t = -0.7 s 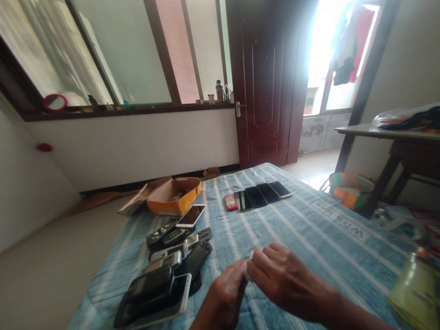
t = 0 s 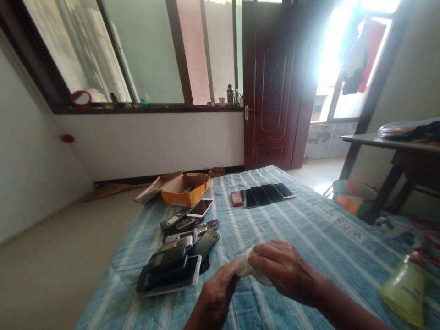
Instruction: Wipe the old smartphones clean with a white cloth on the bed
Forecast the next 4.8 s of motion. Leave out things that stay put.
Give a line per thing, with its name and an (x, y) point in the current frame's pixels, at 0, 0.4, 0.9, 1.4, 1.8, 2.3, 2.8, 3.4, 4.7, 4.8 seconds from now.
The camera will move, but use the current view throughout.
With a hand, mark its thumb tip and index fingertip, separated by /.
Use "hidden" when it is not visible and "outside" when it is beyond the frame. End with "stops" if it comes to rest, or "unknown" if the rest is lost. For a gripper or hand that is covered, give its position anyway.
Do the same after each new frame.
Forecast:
white smartphone: (241, 263) (247, 263) (247, 266) (241, 264) (245, 264) (242, 264) (237, 266) (248, 248) (243, 232) (243, 232)
white cloth: (250, 265) (266, 254) (257, 272) (247, 278) (241, 274) (254, 260) (246, 263) (257, 236) (246, 226) (246, 227)
left hand: (242, 280)/(249, 259) (243, 281)/(249, 262) (242, 280)/(248, 262) (238, 280)/(246, 264) (241, 283)/(248, 266) (238, 282)/(243, 262) (234, 279)/(239, 258) (244, 259)/(250, 242) (243, 229)/(248, 222) (243, 229)/(248, 222)
right hand: (257, 267)/(253, 270) (279, 253)/(266, 256) (263, 265)/(250, 263) (254, 285)/(240, 278) (252, 280)/(240, 282) (259, 262)/(245, 258) (252, 267)/(235, 263) (264, 243)/(253, 246) (255, 227)/(251, 234) (254, 228)/(250, 235)

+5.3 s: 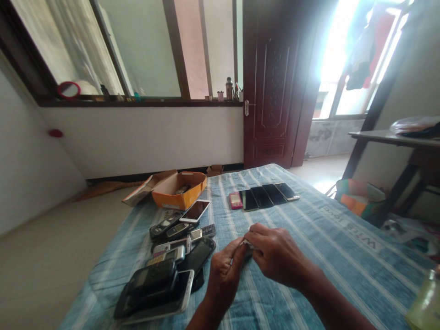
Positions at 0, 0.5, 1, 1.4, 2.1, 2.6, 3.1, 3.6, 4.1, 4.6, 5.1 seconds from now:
right hand: (258, 247)/(255, 254) (256, 248)/(251, 254) (262, 242)/(256, 248) (252, 250)/(246, 255) (256, 245)/(250, 251) (251, 247)/(246, 254) (252, 247)/(247, 255) (254, 248)/(249, 255) (258, 246)/(254, 252) (261, 242)/(257, 248) (263, 240)/(259, 246)

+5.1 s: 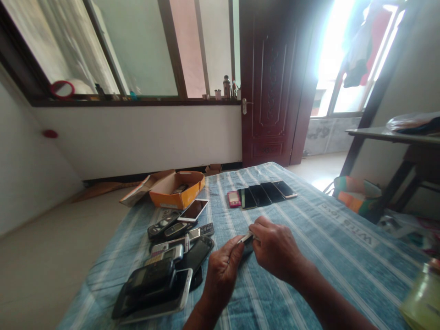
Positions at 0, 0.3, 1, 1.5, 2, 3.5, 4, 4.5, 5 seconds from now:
white smartphone: (247, 244) (247, 244) (240, 248) (236, 257) (248, 246) (245, 256) stops
white cloth: hidden hidden (252, 240) (244, 255) hidden hidden hidden hidden hidden
left hand: (243, 244)/(249, 234) (243, 244)/(249, 235) (234, 255)/(238, 240) (235, 264)/(239, 248) (239, 271)/(245, 260) stops
right hand: (260, 238)/(256, 244) (261, 238)/(258, 243) (257, 246)/(251, 252) (252, 256)/(247, 264) (239, 273)/(234, 276) (256, 246)/(254, 254) (254, 249)/(251, 255) (254, 247)/(252, 255) (262, 232)/(259, 238)

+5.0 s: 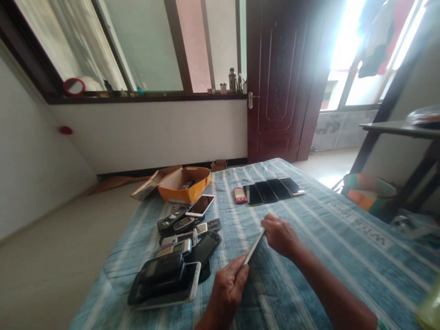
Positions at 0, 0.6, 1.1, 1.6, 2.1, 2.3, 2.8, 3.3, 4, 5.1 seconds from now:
white smartphone: (253, 249) (252, 252) (254, 253) (253, 254) (262, 251) (264, 255) (267, 261) (263, 266) (263, 265) (267, 256)
white cloth: hidden hidden hidden (262, 231) (278, 236) (281, 231) (285, 227) (267, 242) (268, 233) (254, 268)
left hand: (248, 266)/(254, 254) (249, 268)/(255, 256) (251, 271)/(257, 257) (250, 269)/(256, 257) (258, 281)/(262, 263) (262, 287)/(265, 269) (261, 296)/(265, 277) (260, 292)/(252, 256) (261, 291)/(251, 253) (257, 287)/(250, 253)
right hand: (269, 228)/(265, 234) (262, 241)/(258, 248) (265, 244)/(261, 251) (266, 233)/(259, 237) (275, 232)/(269, 235) (280, 231)/(272, 231) (289, 226)/(281, 217) (275, 247)/(261, 234) (267, 244)/(260, 235) (259, 274)/(247, 259)

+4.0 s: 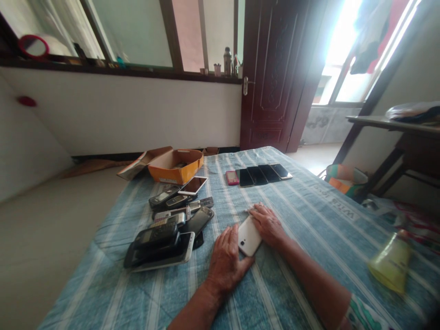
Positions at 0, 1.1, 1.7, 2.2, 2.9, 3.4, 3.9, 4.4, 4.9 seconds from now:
white smartphone: (250, 236) (254, 229) (250, 236) (253, 229) (255, 228) (254, 226) (251, 233) stops
white cloth: (256, 210) (242, 238) (259, 214) (247, 225) (245, 228) (248, 223) (251, 217) (264, 214) (251, 221)
right hand: (254, 219)/(248, 212) (246, 242)/(235, 231) (261, 225)/(254, 216) (249, 238)/(240, 228) (246, 244)/(236, 232) (245, 247)/(233, 232) (251, 230)/(243, 222) (264, 224)/(257, 216) (253, 234)/(245, 226)

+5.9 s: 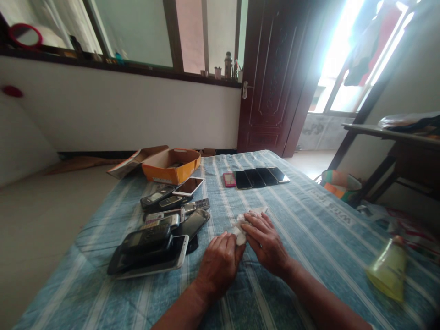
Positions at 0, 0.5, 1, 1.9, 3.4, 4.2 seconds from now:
white smartphone: (245, 233) (246, 226) (247, 223) (250, 231) (255, 237) (256, 238)
white cloth: (242, 225) (258, 203) (259, 202) (263, 211) stops
left hand: (243, 244)/(240, 241) (242, 243)/(239, 242) (240, 240)/(238, 240) (247, 257)/(243, 241) (245, 270)/(247, 232) (246, 271)/(248, 235)
right hand: (249, 236)/(239, 227) (261, 207)/(256, 199) (266, 201)/(259, 198) (263, 211)/(260, 206) (263, 216)/(261, 210) (265, 218)/(261, 211)

